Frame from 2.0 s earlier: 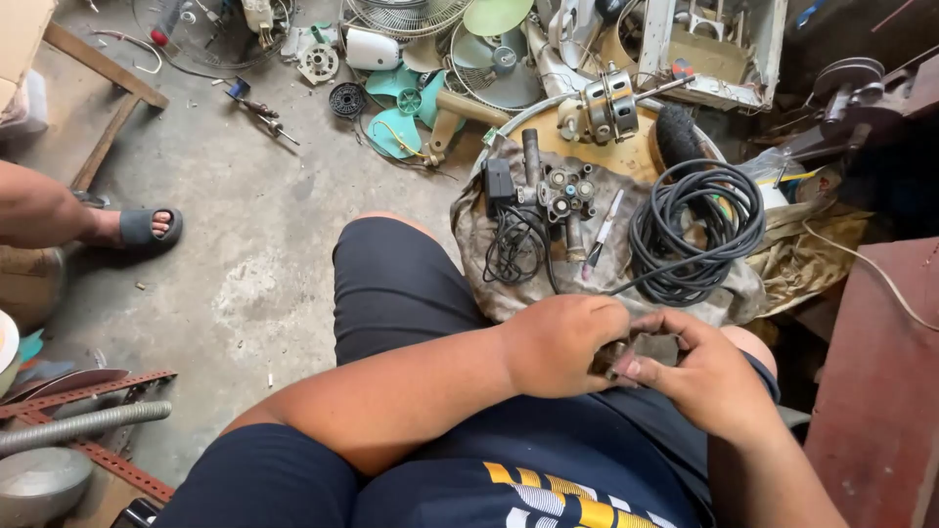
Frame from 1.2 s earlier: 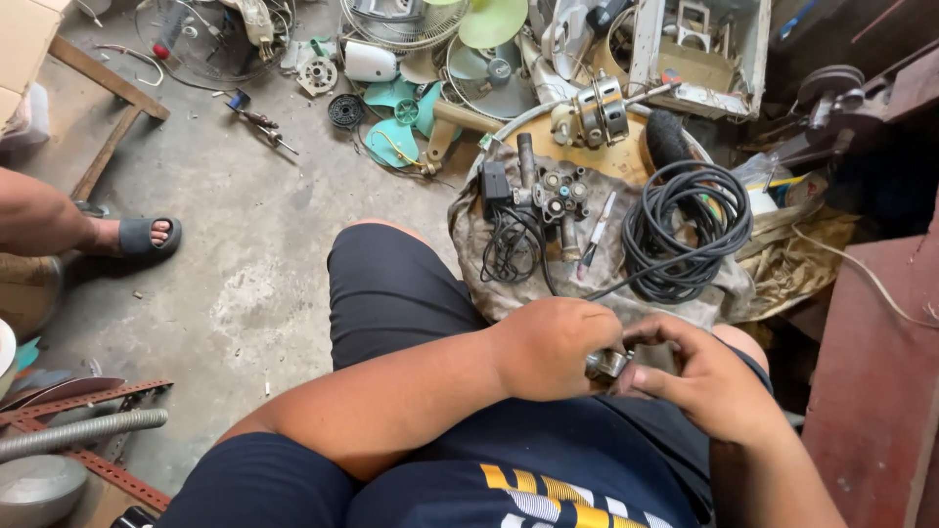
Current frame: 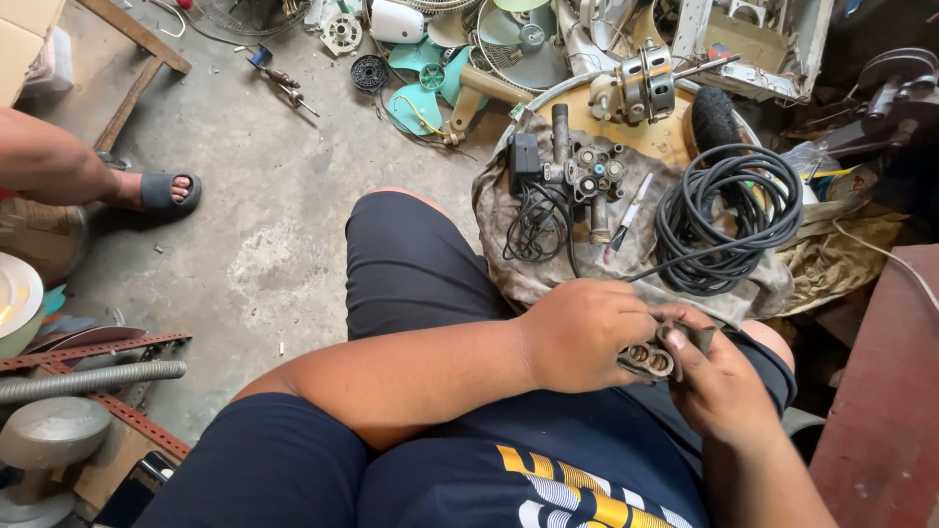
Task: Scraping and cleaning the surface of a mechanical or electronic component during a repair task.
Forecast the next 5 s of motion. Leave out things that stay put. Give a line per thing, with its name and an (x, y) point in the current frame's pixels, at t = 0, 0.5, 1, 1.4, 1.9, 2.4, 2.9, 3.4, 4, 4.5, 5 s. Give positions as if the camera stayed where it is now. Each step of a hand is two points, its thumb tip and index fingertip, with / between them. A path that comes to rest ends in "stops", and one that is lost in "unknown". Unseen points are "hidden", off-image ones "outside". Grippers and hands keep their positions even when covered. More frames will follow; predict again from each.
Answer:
small three-bore metal pump block: (646, 359) (646, 349) (647, 343) (633, 330) (607, 303) (637, 303) (637, 318) (631, 298) (624, 308) (661, 366) (619, 341)
folded piece of sandpaper: (693, 339) (695, 348) (687, 312) (688, 313) (690, 315) (693, 317) (677, 329) (676, 304) (669, 318) (704, 360) (666, 336)
left hand: (654, 375)/(624, 346) (652, 376)/(650, 335) (641, 366)/(643, 328) (654, 365)/(638, 311) (618, 337)/(600, 288) (663, 329)/(656, 287) (642, 331)/(652, 301) (645, 316)/(648, 282) (610, 319)/(641, 286) (654, 392)/(681, 351) (623, 341)/(636, 319)
right hand: (675, 333)/(651, 316) (683, 344)/(649, 311) (671, 296)/(653, 309) (633, 476)/(621, 385) (720, 316)/(657, 246) (655, 313)/(676, 311) (658, 337)/(639, 288) (648, 308)/(640, 280) (643, 321)/(633, 276) (644, 395)/(658, 339) (640, 337)/(621, 302)

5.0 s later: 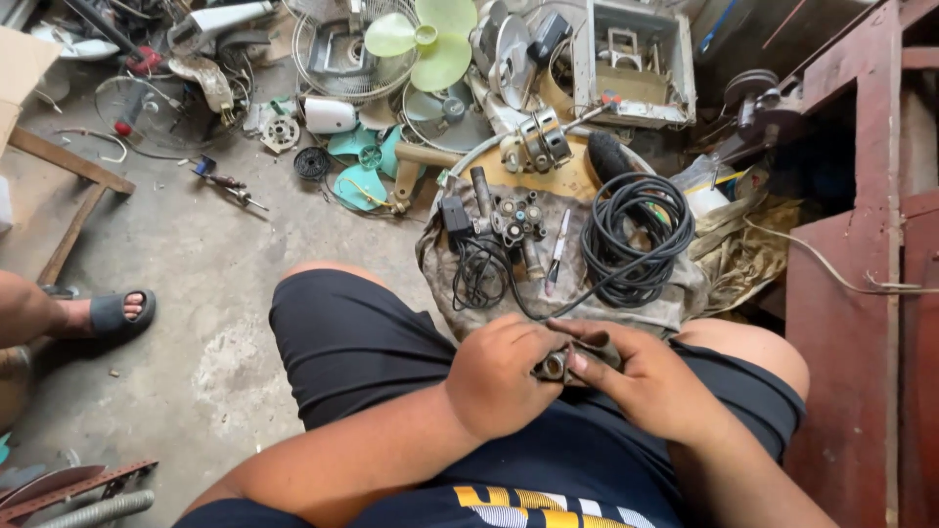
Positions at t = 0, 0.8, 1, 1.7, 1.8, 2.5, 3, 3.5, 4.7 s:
small three-bore metal pump block: (556, 365) (552, 346) (555, 346) (558, 334) (562, 339) (559, 335) (551, 321) (557, 318) (573, 331)
folded piece of sandpaper: (596, 352) (593, 327) (596, 329) (596, 316) (604, 311) (620, 339) (619, 329) (586, 304) (597, 310)
left hand: (561, 364)/(565, 342) (550, 345)/(545, 327) (555, 349)/(548, 330) (559, 352)/(544, 332) (567, 349)/(548, 332) (563, 328)/(557, 318) (549, 338)/(542, 306) (543, 332)/(550, 299) (552, 325)/(564, 304)
right hand: (572, 357)/(554, 330) (576, 323)/(556, 314) (577, 323)/(556, 312) (580, 310)/(563, 287) (582, 304)/(565, 289) (591, 333)/(611, 326) (599, 343)/(616, 322) (588, 308)/(579, 303) (588, 304)/(590, 296)

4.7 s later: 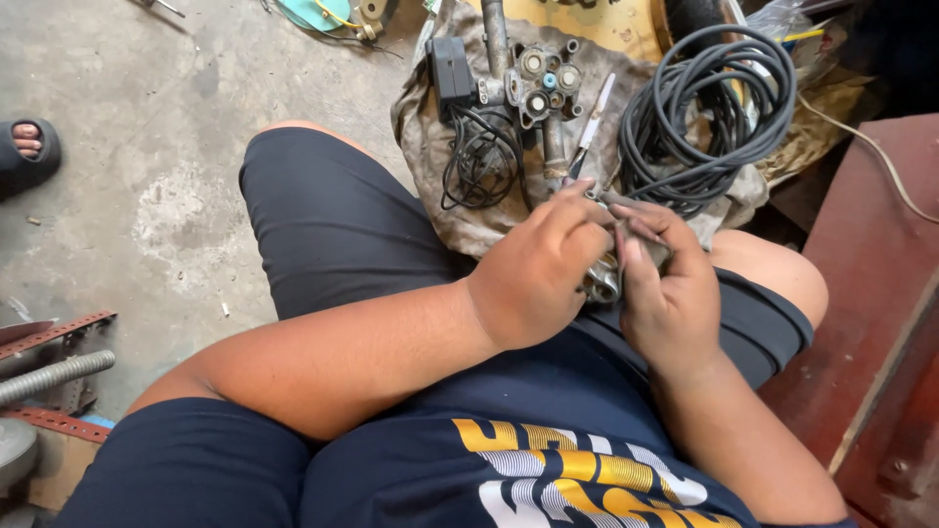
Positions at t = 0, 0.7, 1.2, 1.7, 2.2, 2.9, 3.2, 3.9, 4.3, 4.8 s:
small three-bore metal pump block: (602, 276) (573, 271) (576, 273) (594, 284) (580, 271) (585, 269) (586, 280) (608, 271) (626, 300) (605, 281)
folded piece of sandpaper: (635, 246) (613, 268) (620, 268) (623, 240) (623, 266) (634, 267) (633, 268) (721, 294) (753, 341) (822, 353)
left hand: (572, 259)/(598, 242) (552, 280)/(563, 243) (552, 272)/(561, 252) (564, 263)/(571, 259) (554, 273)/(557, 257) (559, 273)/(568, 257) (560, 278)/(573, 260) (584, 268)/(598, 260) (564, 310)/(605, 300) (652, 336)/(620, 249)
right hand: (627, 240)/(626, 223) (603, 263)/(591, 232) (604, 267)/(582, 225) (608, 238)/(604, 215) (609, 269)/(599, 224) (616, 263)/(608, 221) (618, 257)/(607, 232) (748, 290)/(758, 269) (749, 346)/(750, 331) (883, 302)/(774, 373)

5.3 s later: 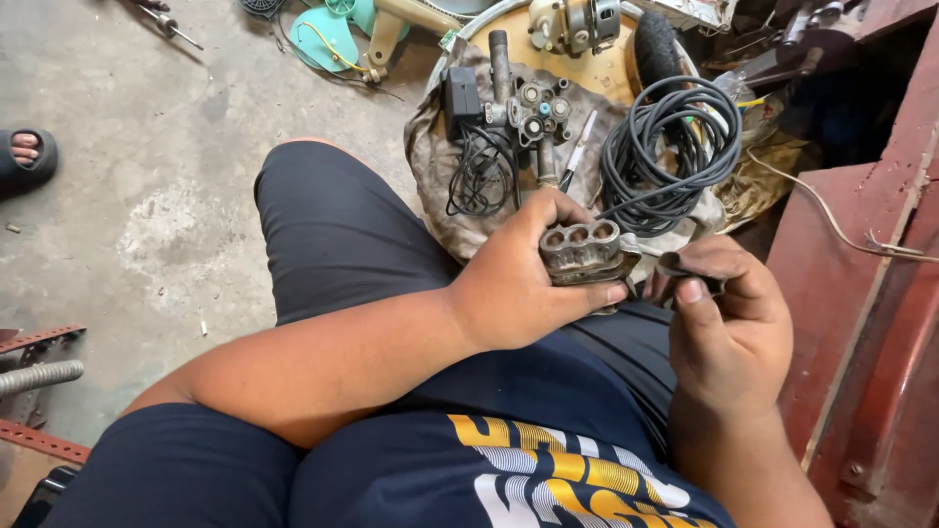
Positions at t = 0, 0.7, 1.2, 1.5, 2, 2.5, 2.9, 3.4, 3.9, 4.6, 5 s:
small three-bore metal pump block: (585, 252) (586, 285) (581, 294) (582, 311) (584, 293) (568, 303) (584, 299) (575, 297) (564, 295) (576, 297) (604, 292)
folded piece of sandpaper: (690, 273) (632, 273) (623, 272) (613, 282) (629, 298) (602, 278) (620, 284) (626, 309) (617, 312) (627, 313) (637, 303)
left hand: (615, 292)/(582, 227) (621, 326)/(608, 258) (608, 326)/(600, 272) (602, 353)/(623, 296) (595, 337)/(590, 268) (580, 329)/(572, 291) (595, 348)/(579, 284) (590, 357)/(588, 301) (572, 352)/(574, 288) (585, 348)/(594, 284) (610, 314)/(617, 268)
right hand: (687, 286)/(692, 274) (617, 284)/(618, 238) (605, 280)/(614, 249) (586, 288)/(634, 296) (603, 300)/(621, 267) (572, 284)/(602, 274) (623, 270)/(622, 254) (631, 302)/(597, 261) (609, 303)/(575, 233) (637, 306)/(586, 235) (655, 276)/(606, 214)

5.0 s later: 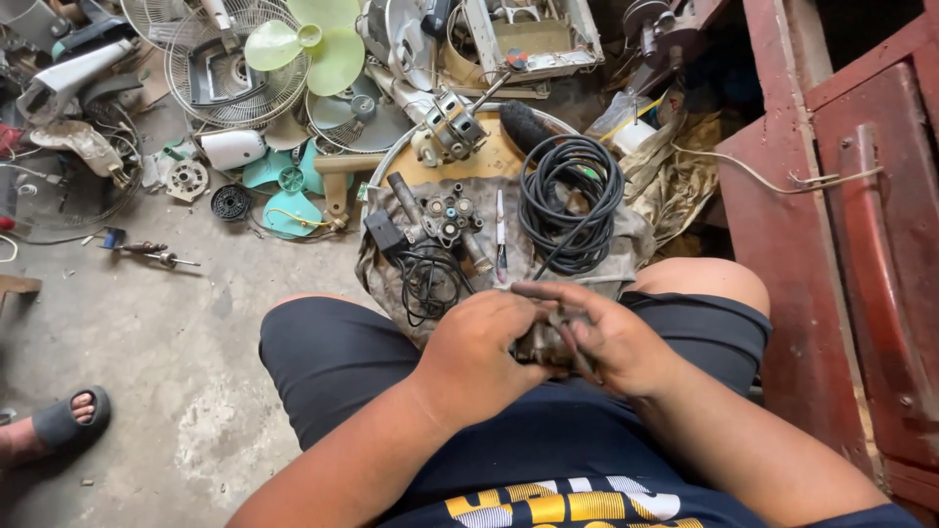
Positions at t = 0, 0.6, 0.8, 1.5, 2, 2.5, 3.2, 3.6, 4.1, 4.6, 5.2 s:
small three-bore metal pump block: (544, 343) (528, 316) (533, 327) (544, 333) (545, 336) (539, 349) (544, 360) (547, 358) (541, 343) stops
folded piece of sandpaper: (577, 340) (558, 332) (561, 340) (567, 292) (577, 317) (564, 328) (559, 342) (558, 346) (548, 327) (554, 317) (558, 305)
left hand: (558, 360)/(545, 320) (551, 363)/(529, 286) (549, 371)/(534, 309) (563, 363)/(546, 281) (516, 307)/(545, 287) (502, 301)/(552, 312) (569, 389)/(565, 368) (560, 378)/(557, 374) (531, 353)/(542, 350) (524, 353)/(531, 362) (533, 350)/(532, 368)
right hand: (571, 316)/(526, 275) (559, 322)/(529, 269) (565, 312)/(531, 264) (565, 288)/(553, 282) (573, 300)/(597, 313) (554, 322)/(557, 302) (548, 343)/(536, 319) (547, 353)/(534, 326) (541, 327)/(520, 300) (542, 311)/(532, 289) (541, 298)/(543, 285)

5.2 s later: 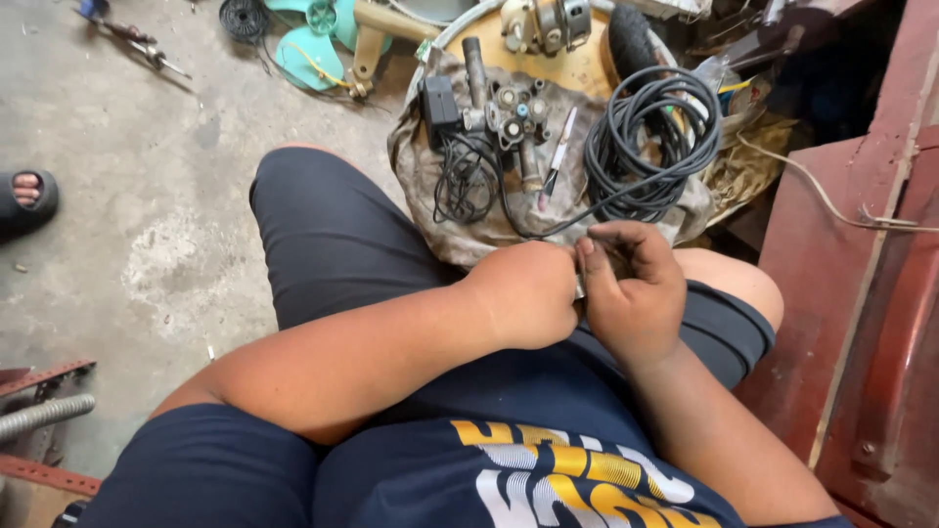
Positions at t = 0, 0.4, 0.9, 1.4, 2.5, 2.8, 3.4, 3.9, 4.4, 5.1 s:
small three-bore metal pump block: (580, 286) (574, 284) (570, 290) (573, 289) (574, 228) (557, 239) (533, 237) stops
folded piece of sandpaper: (606, 251) (603, 258) (594, 269) (594, 263) (661, 256) (627, 220) (574, 221) (586, 212) (579, 216) (591, 235)
metal pump manifold with pipes and black switch box: (516, 113) (516, 113) (516, 113) (516, 113) (516, 113) (516, 113) (516, 113) (516, 113) (511, 128) (537, 126)
left hand: (567, 288)/(556, 305) (573, 289)/(557, 300) (576, 301)/(559, 302) (574, 296)/(558, 283) (544, 251)/(561, 192) (519, 254)/(545, 204) (534, 258)/(532, 211) (499, 187)/(515, 63) (489, 178)/(505, 91) (521, 166)/(522, 91)
right hand: (590, 238)/(598, 224) (586, 251)/(603, 229) (575, 265)/(606, 235) (574, 245)/(584, 232) (681, 225)/(634, 187) (646, 213)/(644, 192) (585, 221)/(579, 219) (596, 221)/(593, 223) (577, 223)/(574, 222) (618, 240)/(608, 237)

